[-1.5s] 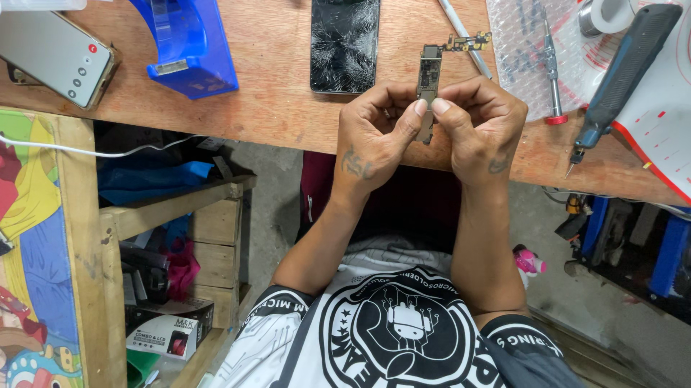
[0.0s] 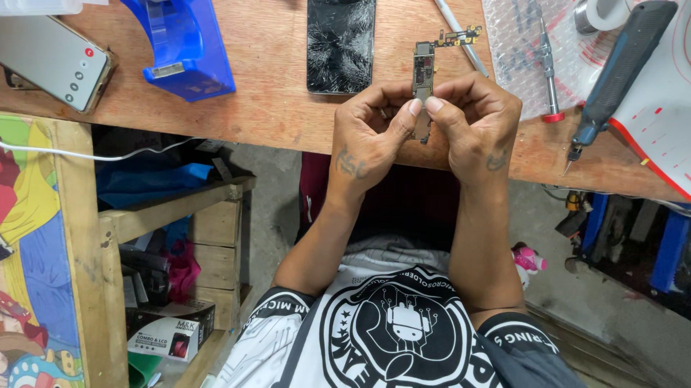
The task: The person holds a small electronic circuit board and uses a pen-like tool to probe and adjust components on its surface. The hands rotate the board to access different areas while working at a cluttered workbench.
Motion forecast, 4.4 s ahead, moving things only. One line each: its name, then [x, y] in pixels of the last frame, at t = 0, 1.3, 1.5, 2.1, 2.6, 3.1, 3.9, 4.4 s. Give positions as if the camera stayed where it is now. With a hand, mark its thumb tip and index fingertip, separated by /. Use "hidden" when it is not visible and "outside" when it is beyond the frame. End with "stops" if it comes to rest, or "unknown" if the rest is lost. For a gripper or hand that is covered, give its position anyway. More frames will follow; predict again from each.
left hand: [418, 105]/[422, 91] [426, 111]/[429, 95] [425, 110]/[430, 96] [420, 101]/[425, 87] [427, 116]/[428, 86] [426, 114]/[428, 88] [428, 112]/[428, 83] [427, 108]/[427, 82]

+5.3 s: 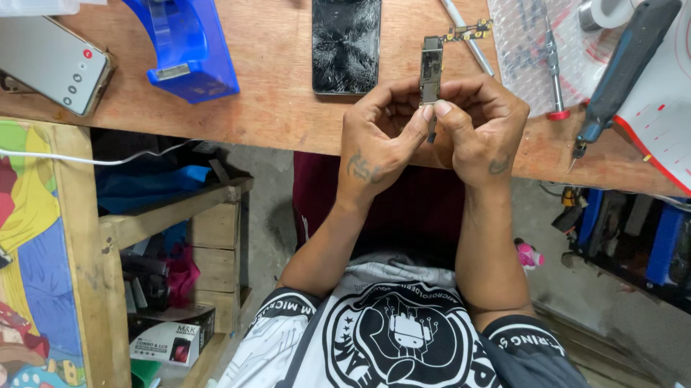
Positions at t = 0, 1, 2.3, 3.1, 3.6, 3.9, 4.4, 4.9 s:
small phone circuit board: [431, 83] [430, 85] [422, 79] [430, 78] [435, 79] [423, 74] [421, 73] [427, 72]
left hand: [430, 109]/[429, 81] [429, 110]/[429, 91] [420, 104]/[424, 78] [431, 105]/[430, 80] [432, 112]/[433, 82] [426, 100]/[422, 67] [424, 102]/[413, 54] [427, 100]/[419, 51]
right hand: [443, 103]/[444, 94] [440, 99]/[441, 97] [443, 84]/[437, 80] [444, 78]/[443, 83] [443, 81]/[448, 84] [438, 79]/[438, 79] [446, 76]/[443, 73] [442, 80]/[439, 71]

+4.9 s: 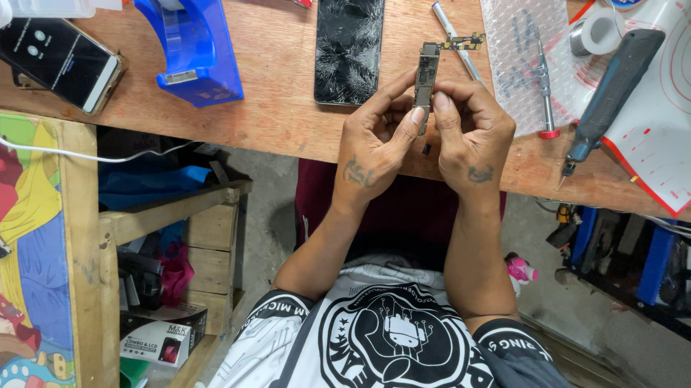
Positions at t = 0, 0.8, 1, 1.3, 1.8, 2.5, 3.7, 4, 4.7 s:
small phone circuit board: [425, 86] [413, 93] [406, 96] [404, 95] [402, 100] [408, 94] stops
silver pen-like craft knife: [459, 45] [500, 30] [580, 63] [493, 132] [484, 137] [463, 152] [435, 151] stops
left hand: [424, 113]/[419, 67] [426, 125]/[403, 62] [423, 141]/[402, 72] [408, 134]/[401, 81] [407, 145]/[400, 111] [414, 138]/[408, 117] [411, 142]/[406, 130] [409, 143]/[406, 128] [409, 139]/[410, 123]
right hand: [440, 95]/[438, 86] [499, 60]/[506, 38] [533, 71]/[534, 67] [453, 113]/[459, 100] [448, 118]/[453, 106] [437, 129]/[438, 119] [415, 132]/[422, 118] [416, 133]/[418, 110] [422, 137]/[415, 106]

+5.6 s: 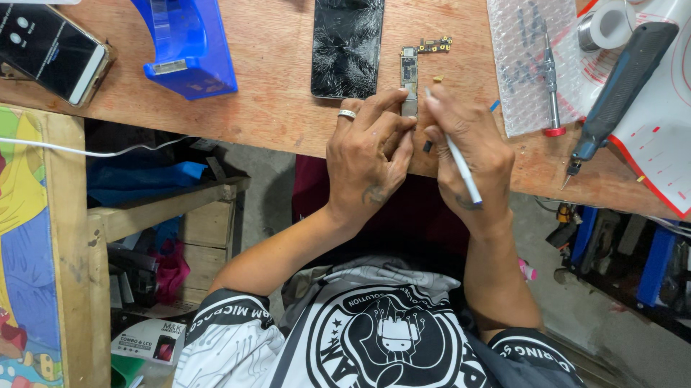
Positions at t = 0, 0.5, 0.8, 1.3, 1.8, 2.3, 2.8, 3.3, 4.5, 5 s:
small phone circuit board: [409, 83] [408, 85] [417, 85] [413, 89] [409, 90] [411, 92] [413, 93] [414, 95] [421, 99] [422, 98]
silver pen-like craft knife: [453, 149] [439, 133] [457, 135] [481, 143] [486, 129] [458, 128] [451, 125] [450, 125] [469, 116] [472, 110]
left hand: [410, 136]/[409, 123] [408, 137]/[400, 88] [425, 117]/[402, 78] [423, 111]/[399, 69] [416, 110]/[396, 70] [421, 114]/[398, 80] [423, 116]/[401, 78] [420, 117]/[402, 75] [428, 125]/[412, 78] [427, 126]/[416, 81]
right hand: [439, 130]/[430, 96] [413, 123]/[424, 95] [419, 121]/[436, 96] [448, 126]/[470, 98] [481, 118]/[481, 87] [441, 124]/[434, 105] [435, 117]/[430, 91] [430, 121]/[430, 96] [437, 105]/[441, 101] [440, 108]/[446, 106]

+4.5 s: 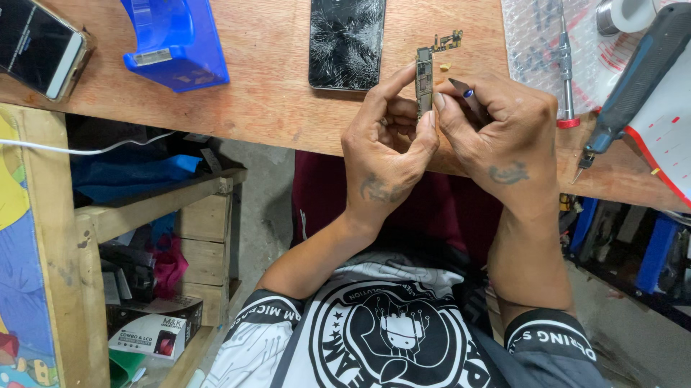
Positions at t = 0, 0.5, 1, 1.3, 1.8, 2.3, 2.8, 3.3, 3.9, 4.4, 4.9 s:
small phone circuit board: [424, 88] [426, 87] [427, 85] [429, 86] [420, 82] [420, 83] [421, 82] [425, 82] [423, 84] [414, 78] [413, 78]
silver pen-like craft knife: [475, 106] [479, 100] [470, 104] [476, 100] [511, 73] [458, 74] [473, 63] [473, 62] [474, 63] [483, 73] [453, 111]
left hand: [432, 116]/[415, 66] [431, 117]/[419, 69] [432, 115]/[418, 62] [436, 115]/[423, 67] [423, 108]/[409, 54] [427, 109]/[407, 60] [409, 99]/[408, 54] [419, 106]/[407, 60] [412, 102]/[408, 56] [401, 94]/[399, 49] [413, 100]/[396, 50]
right hand: [441, 94]/[446, 90] [444, 97]/[450, 95] [443, 93]/[443, 85] [445, 90]/[444, 84] [501, 62]/[512, 20] [462, 82]/[465, 78] [440, 85]/[442, 85] [442, 87]/[443, 79] [446, 90]/[449, 87] [487, 77]/[488, 70] [449, 109]/[446, 94]

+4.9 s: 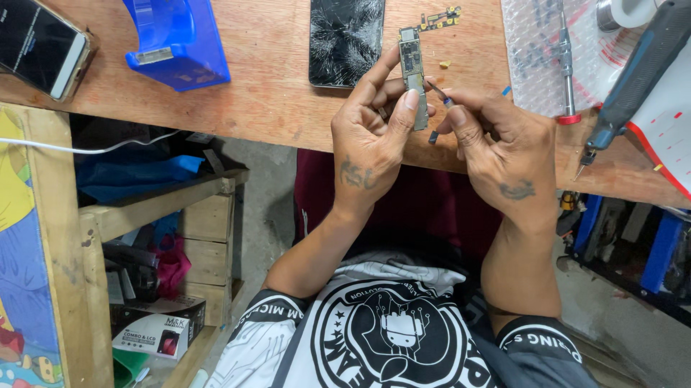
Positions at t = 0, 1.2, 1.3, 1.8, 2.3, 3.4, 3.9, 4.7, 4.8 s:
silver pen-like craft knife: [453, 109] [444, 101] [443, 102] [471, 83] [463, 71] [444, 74] stops
left hand: [414, 98]/[396, 48] [418, 99]/[401, 50] [419, 97]/[401, 46] [416, 99]/[397, 48] [418, 100]/[403, 50] [416, 103]/[407, 58] stops
right hand: [450, 107]/[446, 92] [441, 101]/[440, 85] [440, 101]/[440, 85] [457, 90]/[463, 71] [464, 67]/[465, 52] [441, 77]/[446, 58] [449, 75]/[452, 58] [453, 80]/[454, 72] [452, 81]/[454, 71]

